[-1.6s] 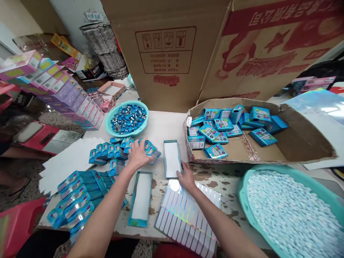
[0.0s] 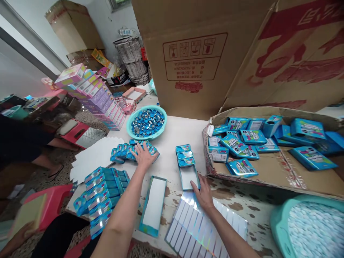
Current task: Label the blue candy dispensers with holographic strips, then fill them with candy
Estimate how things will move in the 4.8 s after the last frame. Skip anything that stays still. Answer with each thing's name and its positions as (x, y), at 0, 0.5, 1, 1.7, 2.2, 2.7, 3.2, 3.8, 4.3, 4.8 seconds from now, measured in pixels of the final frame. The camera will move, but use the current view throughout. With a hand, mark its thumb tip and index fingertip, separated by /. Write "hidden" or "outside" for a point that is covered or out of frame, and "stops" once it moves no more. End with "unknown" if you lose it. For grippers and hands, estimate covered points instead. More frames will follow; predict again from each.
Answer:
teal cardboard display tray: (188, 173) (188, 174) (188, 172) (189, 171) (190, 169) (188, 163) (188, 170) stops
teal cardboard display tray: (154, 206) (154, 206) (154, 206) (154, 206) (154, 206) (154, 206) (154, 206) (165, 191) stops
bunch of three blue candy dispensers: (149, 151) (150, 153) (194, 178) (195, 176) (193, 173) (190, 169) (189, 174) stops
pair of blue candy dispensers: (127, 151) (127, 151) (127, 151) (127, 151) (127, 151) (127, 151) (134, 151) (141, 158) (164, 169) (162, 170)
left hand: (157, 153)/(145, 143) (157, 155)/(148, 142) (195, 189)/(194, 162) (195, 186)/(196, 164) (195, 177)/(182, 162) (202, 175)/(196, 160) (141, 154)/(128, 151) (145, 160)/(132, 151) (162, 178)/(164, 162) (135, 147)/(132, 141)
right hand: (193, 182)/(196, 173) (194, 182)/(197, 173) (201, 187)/(199, 177) (197, 190)/(203, 174) (191, 187)/(199, 169) (193, 186)/(198, 170) (197, 189)/(199, 178) (173, 191)/(172, 189) (177, 196)/(175, 194) (173, 195)/(175, 192)

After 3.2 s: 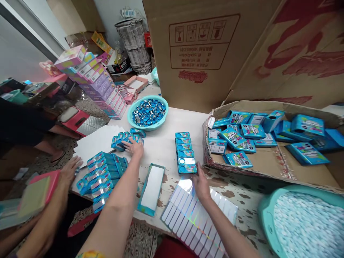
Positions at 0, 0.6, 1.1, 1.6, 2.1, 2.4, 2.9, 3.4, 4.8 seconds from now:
teal cardboard display tray: (152, 189) (163, 177) (164, 177) (163, 179) (163, 179) (163, 178) (163, 178) (162, 175) (163, 174)
pair of blue candy dispensers: (134, 140) (141, 145) (163, 157) (161, 157) stops
bunch of three blue candy dispensers: (122, 139) (122, 139) (122, 139) (126, 137) (128, 139) (129, 139) (131, 140) (164, 178) (163, 174)
left hand: (141, 142)/(129, 138) (145, 147)/(132, 138) (161, 165)/(164, 150) (135, 135)/(132, 129) (135, 137)/(126, 134) (138, 137)/(125, 134) (140, 139)/(127, 131) (161, 186)/(160, 157) (166, 186)/(152, 169)
right hand: (193, 176)/(196, 166) (170, 177)/(170, 175) (174, 181)/(172, 180) (170, 180)/(172, 178) (170, 181)/(172, 178) (171, 180)/(172, 178) (171, 181)/(172, 177) (174, 191)/(173, 184) (169, 186)/(172, 170)

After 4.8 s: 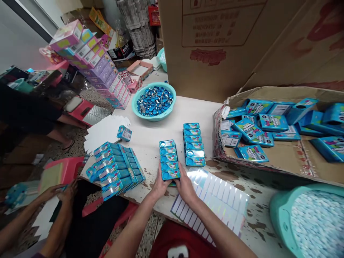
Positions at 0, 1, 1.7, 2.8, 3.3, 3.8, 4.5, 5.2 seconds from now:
teal cardboard display tray: (169, 166) (169, 165) (169, 165) (170, 164) (174, 172) (178, 179) (179, 181) (179, 181)
holographic sticker sheet: (211, 206) (211, 206) (211, 206) (209, 210) (205, 213) (253, 252) (234, 252) (231, 237)
pair of blue candy dispensers: (167, 147) (168, 146) (168, 146) (168, 145) (174, 151) (179, 158) stops
bunch of three blue candy dispensers: (170, 166) (171, 165) (171, 165) (172, 162) (175, 171) (179, 179) stops
single blue candy dispenser: (125, 133) (135, 129) (174, 180) (176, 180) (177, 190) (178, 199) (179, 202) (179, 202)
left hand: (173, 178)/(159, 161) (135, 129)/(130, 123) (167, 188)/(174, 175) (180, 178)/(174, 158) unknown
right hand: (176, 178)/(179, 162) (178, 176)/(180, 165) (185, 185)/(182, 176) (211, 184)/(211, 175) (221, 190)/(222, 191) (265, 240)/(272, 251) (237, 235)/(242, 240) (211, 226)/(207, 213)

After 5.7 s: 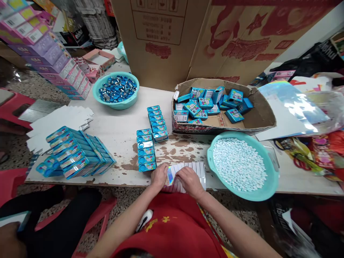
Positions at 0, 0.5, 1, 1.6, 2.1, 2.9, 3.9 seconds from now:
holographic label strip: (170, 176) (176, 173) (145, 168) (146, 167) hidden hidden hidden
left hand: (167, 166)/(168, 169) (175, 175)/(176, 180) (136, 169)/(137, 169) (138, 176)/(138, 170) (169, 169)/(171, 169) (167, 159)/(170, 155) (181, 169)/(187, 161)
right hand: (177, 175)/(177, 177) (180, 173)/(179, 175) (147, 167)/(147, 169) (155, 162)/(153, 161) (173, 168)/(172, 168) (183, 171)/(184, 175) (185, 169)/(188, 172)

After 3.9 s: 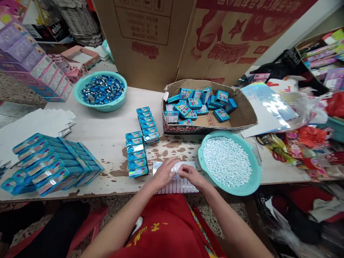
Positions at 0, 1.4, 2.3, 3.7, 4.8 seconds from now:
left hand: (174, 171)/(179, 163) (158, 167)/(162, 161) (168, 170)/(169, 169) (153, 171)/(157, 170) (156, 175)/(157, 176)
right hand: (178, 171)/(181, 174) (170, 171)/(170, 160) (173, 170)/(175, 174) (161, 170)/(161, 171) (162, 171)/(164, 174)

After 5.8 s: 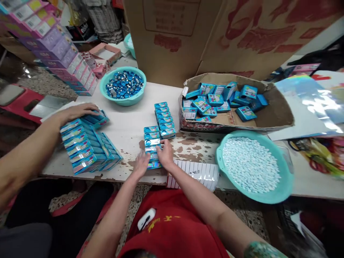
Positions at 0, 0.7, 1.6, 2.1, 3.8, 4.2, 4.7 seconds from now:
teal cardboard display tray: (153, 150) (153, 150) (153, 150) (153, 150) (200, 154) (202, 156) (202, 156)
holographic sticker sheet: (192, 176) (201, 187) (188, 158) (223, 202) (188, 181) (188, 188) (186, 193)
pair of blue candy dispensers: (152, 133) (152, 133) (152, 133) (152, 133) (206, 137) (208, 139) (208, 139)
bunch of three blue candy dispensers: (153, 149) (153, 149) (153, 149) (153, 149) (201, 153) stops
single blue candy dispenser: (154, 165) (154, 165) (154, 165) (154, 165) (196, 169) (200, 170) (200, 170)
left hand: (148, 153)/(148, 151) (179, 188)/(179, 187) (158, 143)/(153, 139) (186, 197)/(181, 198) (196, 135)/(195, 134) (197, 189)/(199, 183) (200, 192)/(199, 187)
right hand: (158, 146)/(160, 142) (217, 194)/(217, 188) (223, 198)/(218, 196) (250, 175)/(236, 159) (202, 177)/(202, 180) (212, 191)/(212, 196) (209, 191)/(206, 187)

